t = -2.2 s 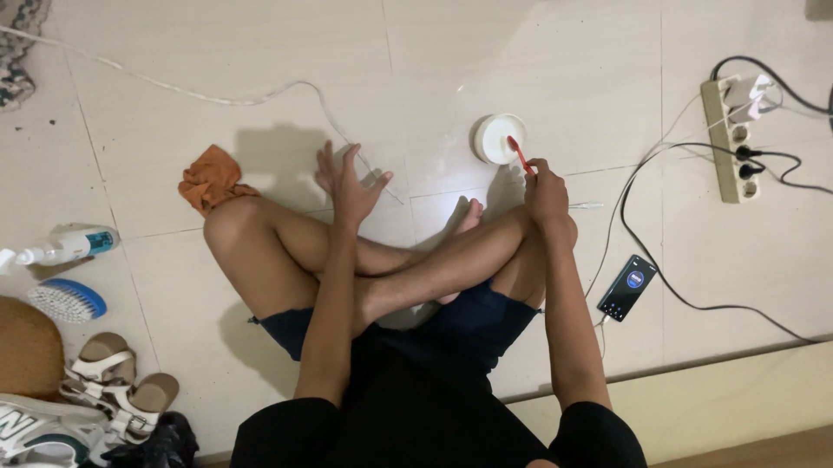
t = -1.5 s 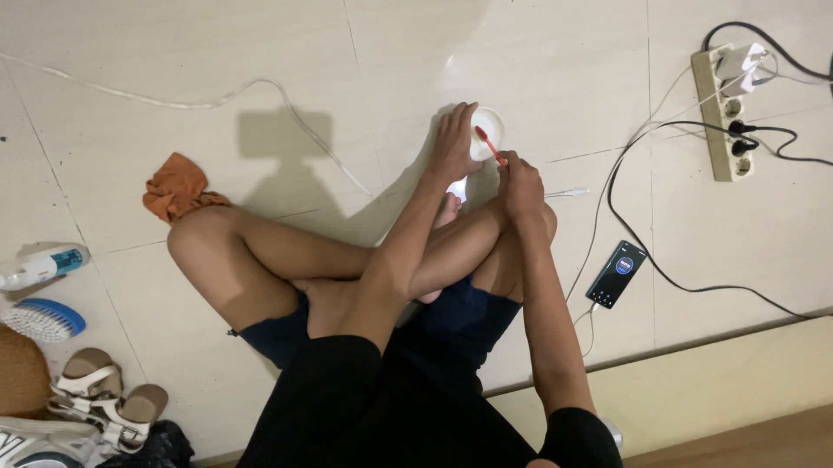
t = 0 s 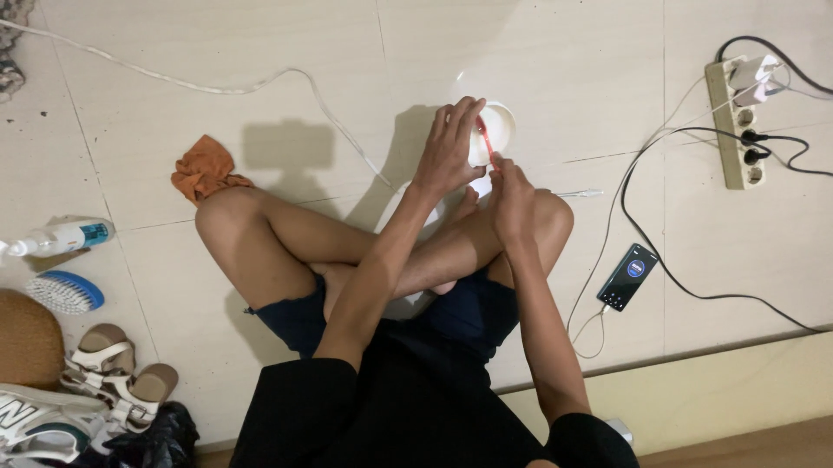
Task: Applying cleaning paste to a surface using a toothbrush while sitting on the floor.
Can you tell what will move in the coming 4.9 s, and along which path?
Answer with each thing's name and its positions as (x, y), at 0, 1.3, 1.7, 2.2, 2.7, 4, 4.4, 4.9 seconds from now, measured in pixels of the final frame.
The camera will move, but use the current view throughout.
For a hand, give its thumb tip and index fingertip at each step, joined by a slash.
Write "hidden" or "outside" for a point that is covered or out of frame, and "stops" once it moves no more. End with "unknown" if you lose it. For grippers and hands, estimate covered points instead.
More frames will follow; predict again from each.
red toothbrush: (488, 143) (525, 188) (431, 170) (404, 175) (404, 173) (399, 175) (393, 175) (383, 161)
left hand: (479, 165)/(483, 101) (424, 167)/(404, 136) (386, 182)/(346, 141) (385, 191)/(341, 143) (387, 189)/(342, 138) (393, 191)/(350, 129) (393, 191)/(352, 128) (382, 189)/(350, 128)
right hand: (494, 172)/(494, 160) (524, 204)/(505, 204) (439, 187)/(433, 187) (420, 183)/(419, 191) (419, 181)/(416, 192) (410, 183)/(410, 196) (406, 182)/(407, 196) (393, 169)/(393, 180)

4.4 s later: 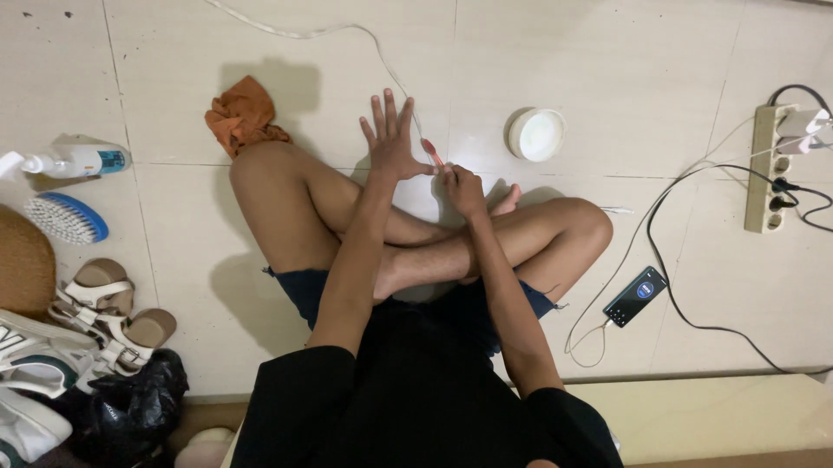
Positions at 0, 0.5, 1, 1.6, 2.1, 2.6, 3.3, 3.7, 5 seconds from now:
red toothbrush: (435, 156) (428, 140) (433, 160) (437, 158) (430, 136) (429, 141) (429, 133) (438, 160) (435, 163)
right hand: (448, 166)/(444, 180) (438, 150)/(434, 161) (445, 167)/(442, 182) (447, 166)/(441, 178) (441, 146)/(435, 156) (439, 150)/(436, 161) (439, 143)/(437, 159) (450, 166)/(446, 180) (445, 170)/(445, 178)

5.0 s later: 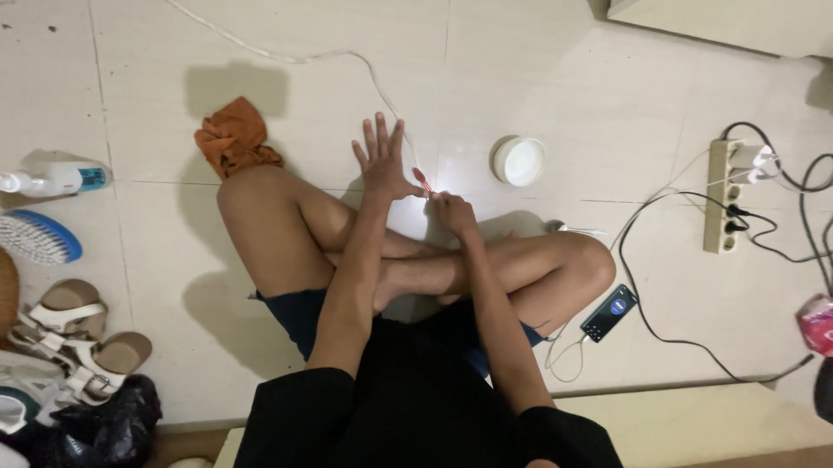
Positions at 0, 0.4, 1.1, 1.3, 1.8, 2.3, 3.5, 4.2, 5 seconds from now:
red toothbrush: (426, 186) (426, 163) (427, 153) (433, 174) (420, 153) (420, 156) (425, 179) (425, 172) (427, 184)
right hand: (436, 193)/(435, 200) (440, 171)/(442, 188) (438, 160)/(439, 171) (445, 180)/(446, 192) (429, 161)/(430, 167) (428, 165)/(428, 170) (436, 189)/(432, 194) (438, 184)/(430, 195) (438, 190)/(436, 199)

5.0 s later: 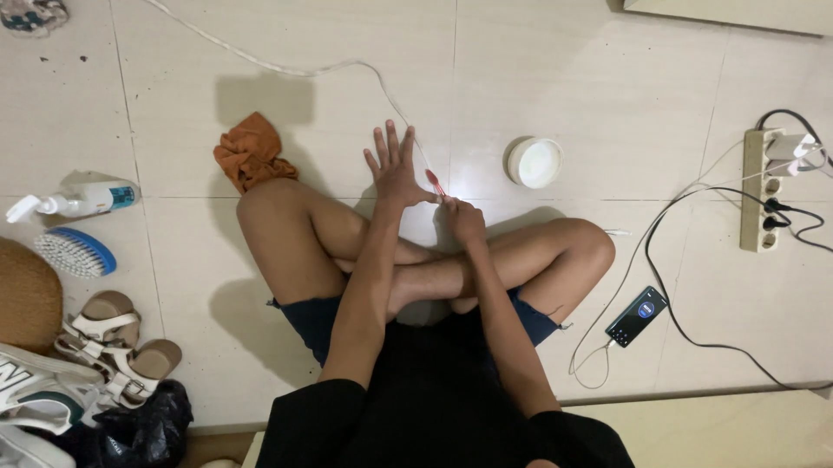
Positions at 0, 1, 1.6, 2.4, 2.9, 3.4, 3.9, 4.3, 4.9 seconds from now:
red toothbrush: (439, 187) (431, 162) (436, 167) (435, 166) (440, 175) (431, 156) (440, 183) (434, 157) (435, 163)
right hand: (450, 194)/(448, 202) (440, 172)/(438, 176) (447, 176)/(446, 182) (448, 176)/(446, 180) (454, 185)/(454, 188) (437, 172)/(442, 169) (452, 193)/(449, 199) (444, 164)/(447, 171) (446, 170)/(450, 178)

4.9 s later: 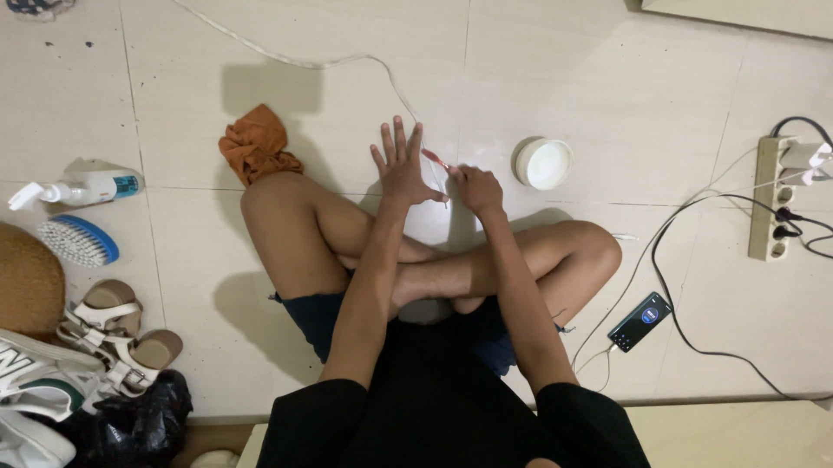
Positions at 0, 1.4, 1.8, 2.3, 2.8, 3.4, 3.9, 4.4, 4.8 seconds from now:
red toothbrush: (441, 162) (469, 181) (473, 238) (432, 296) (451, 271) (438, 213) (438, 212) (430, 209) (427, 193)
long white cable: (342, 60) (352, 59) (359, 55) (340, 67) (336, 67) (336, 61) (354, 81) (347, 80) (346, 80)
left hand: (445, 201)/(417, 126) (431, 208)/(423, 129) (419, 213)/(422, 134) (420, 216)/(411, 138) (418, 217)/(410, 138) (420, 220)/(410, 147) (427, 231)/(412, 155) stops
right hand: (453, 170)/(456, 178) (478, 189)/(473, 200) (470, 243)/(468, 248) (436, 298)/(497, 250) (447, 285)/(436, 282) (438, 232)/(435, 232) (445, 225)/(445, 230) (440, 222)/(440, 219) (431, 213)/(436, 207)

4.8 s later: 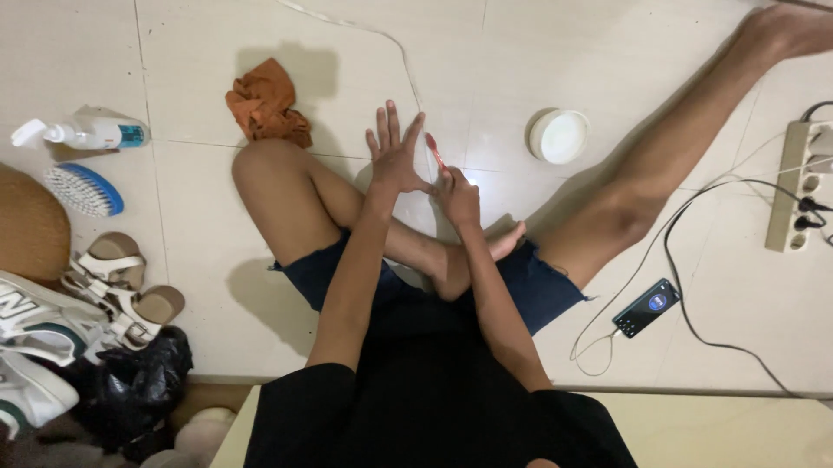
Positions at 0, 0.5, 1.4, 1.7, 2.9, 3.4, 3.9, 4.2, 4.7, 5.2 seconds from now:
red toothbrush: (437, 156) (435, 147) (436, 176) (436, 167) (439, 171) (454, 177) (457, 177) (455, 177) (455, 177) (446, 188)
right hand: (440, 176)/(445, 171) (444, 162)/(442, 165) (442, 188)/(441, 189) (446, 179)/(444, 180) (449, 184)/(448, 187) (464, 194)/(458, 205) (464, 191)/(459, 203) (464, 191)/(458, 202) (463, 192)/(458, 203) (456, 198)/(453, 206)

